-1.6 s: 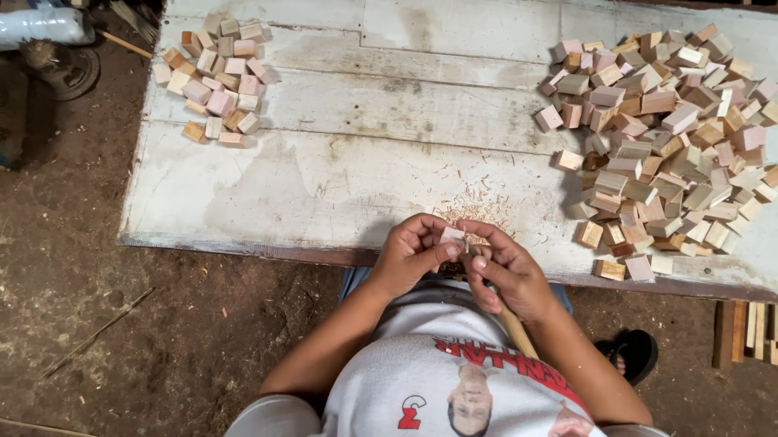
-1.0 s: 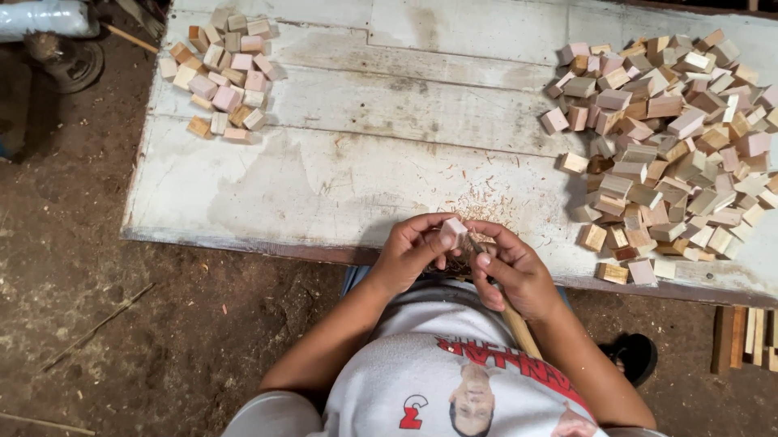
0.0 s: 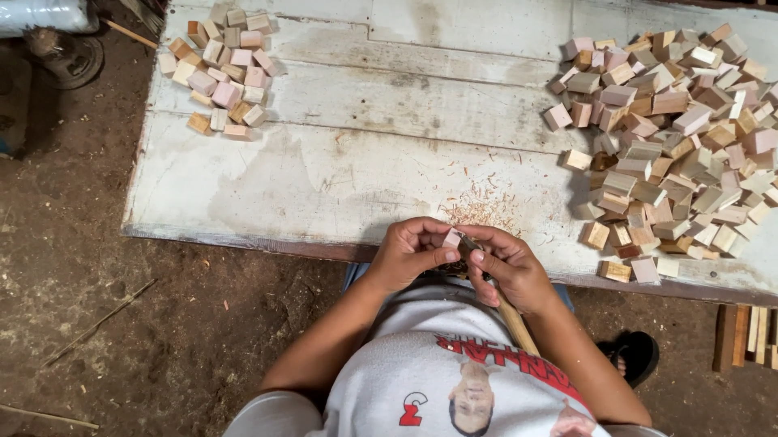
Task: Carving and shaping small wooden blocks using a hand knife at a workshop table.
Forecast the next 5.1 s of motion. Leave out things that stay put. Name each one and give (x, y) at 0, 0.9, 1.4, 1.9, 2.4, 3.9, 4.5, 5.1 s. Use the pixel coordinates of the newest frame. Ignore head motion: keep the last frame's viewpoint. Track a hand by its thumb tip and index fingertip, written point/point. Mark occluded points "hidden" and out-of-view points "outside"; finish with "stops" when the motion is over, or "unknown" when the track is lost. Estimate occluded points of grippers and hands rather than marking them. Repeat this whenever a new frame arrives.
left hand: (456, 256)/(454, 230) (464, 252)/(462, 230) (455, 244)/(442, 209) (449, 243)/(445, 223) (453, 244)/(446, 225) (449, 236)/(446, 215) (456, 246)/(452, 224) (452, 243)/(448, 219)
right hand: (474, 255)/(459, 230) (486, 243)/(477, 211) (477, 252)/(464, 224) (466, 256)/(459, 219) (470, 254)/(461, 222) (466, 258)/(451, 223) (476, 250)/(463, 226) (468, 258)/(455, 230)

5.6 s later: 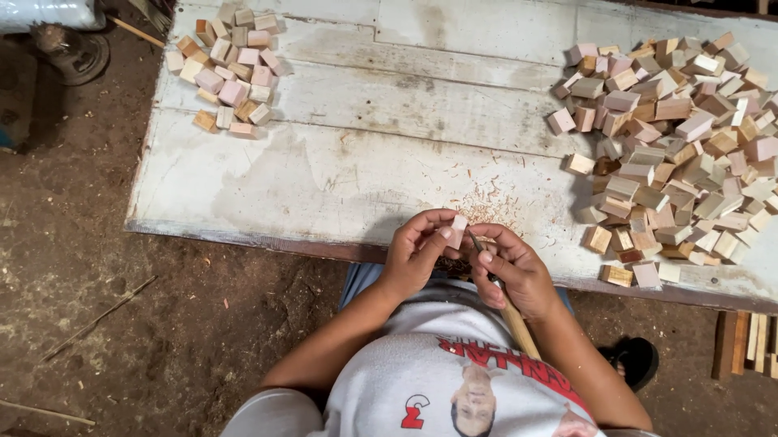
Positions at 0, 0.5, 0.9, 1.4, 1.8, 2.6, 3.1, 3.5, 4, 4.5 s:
left hand: (453, 231)/(455, 212) (462, 250)/(453, 222) (462, 255)/(452, 229) (471, 261)/(465, 233) (451, 232)/(454, 218) (457, 250)/(449, 229) (456, 239)/(455, 217) (456, 244)/(448, 215) (457, 242)/(453, 220) (463, 240)/(462, 230)

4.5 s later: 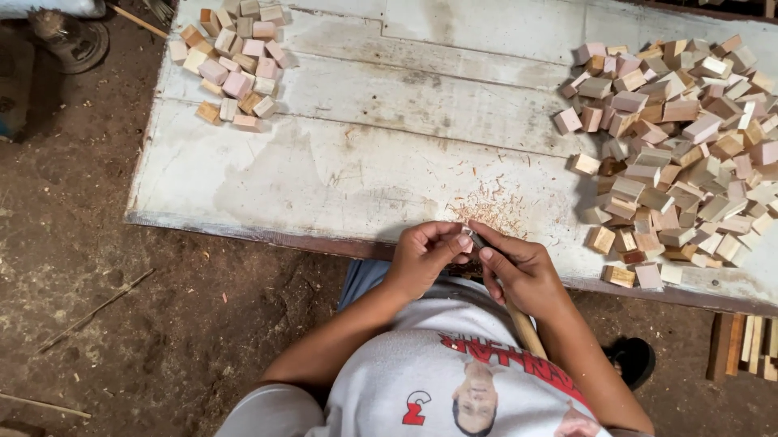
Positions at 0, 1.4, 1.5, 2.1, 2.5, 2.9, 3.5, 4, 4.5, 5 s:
carving knife with long wooden handle: (514, 310) (382, 177) (383, 177) (597, 328) (615, 353) (555, 313) (524, 311) (524, 310) (529, 309) (533, 321)
small pink wooden block: (464, 240) (265, 112) (269, 111) (281, 108) stops
small pale yellow wooden block: (585, 164) (585, 164) (585, 164) (585, 164) (592, 147) (513, 217) (492, 227) (484, 229) (485, 234) (482, 235)
left hand: (467, 239)/(465, 229) (280, 125)/(221, 98) (281, 126)/(221, 99) (510, 175)/(516, 160) (576, 179)/(583, 171) (511, 232)/(510, 213) (485, 244)/(489, 213) (487, 243)/(487, 217) (489, 247)/(490, 220) (484, 242)/(487, 224)
right hand: (486, 253)/(474, 226) (298, 90)/(299, 81) (305, 91)/(305, 81) (609, 266)/(595, 241) (628, 287)/(615, 261) (532, 249)/(530, 217) (494, 252)/(493, 216) (501, 248)/(492, 224) (506, 247)/(498, 227) (508, 264)/(501, 227)

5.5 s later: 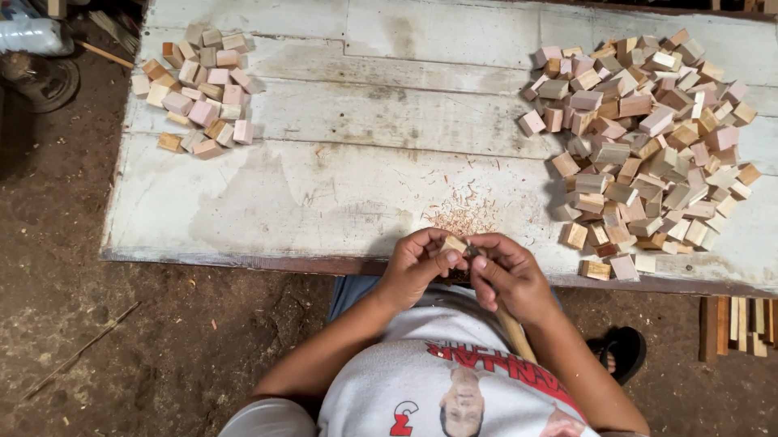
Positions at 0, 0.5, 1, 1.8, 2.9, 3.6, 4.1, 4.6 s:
left hand: (462, 253)/(460, 240) (455, 250)/(454, 237) (459, 253)/(456, 232) (452, 263)/(445, 239) (437, 243)/(457, 227) (453, 254)/(450, 237) (459, 263)/(457, 246) (451, 261)/(446, 242)
right hand: (480, 262)/(470, 241) (473, 267)/(463, 242) (494, 260)/(481, 234) (467, 274)/(456, 240) (498, 263)/(483, 233) (470, 274)/(458, 243) (486, 260)/(473, 235) (465, 278)/(453, 246)

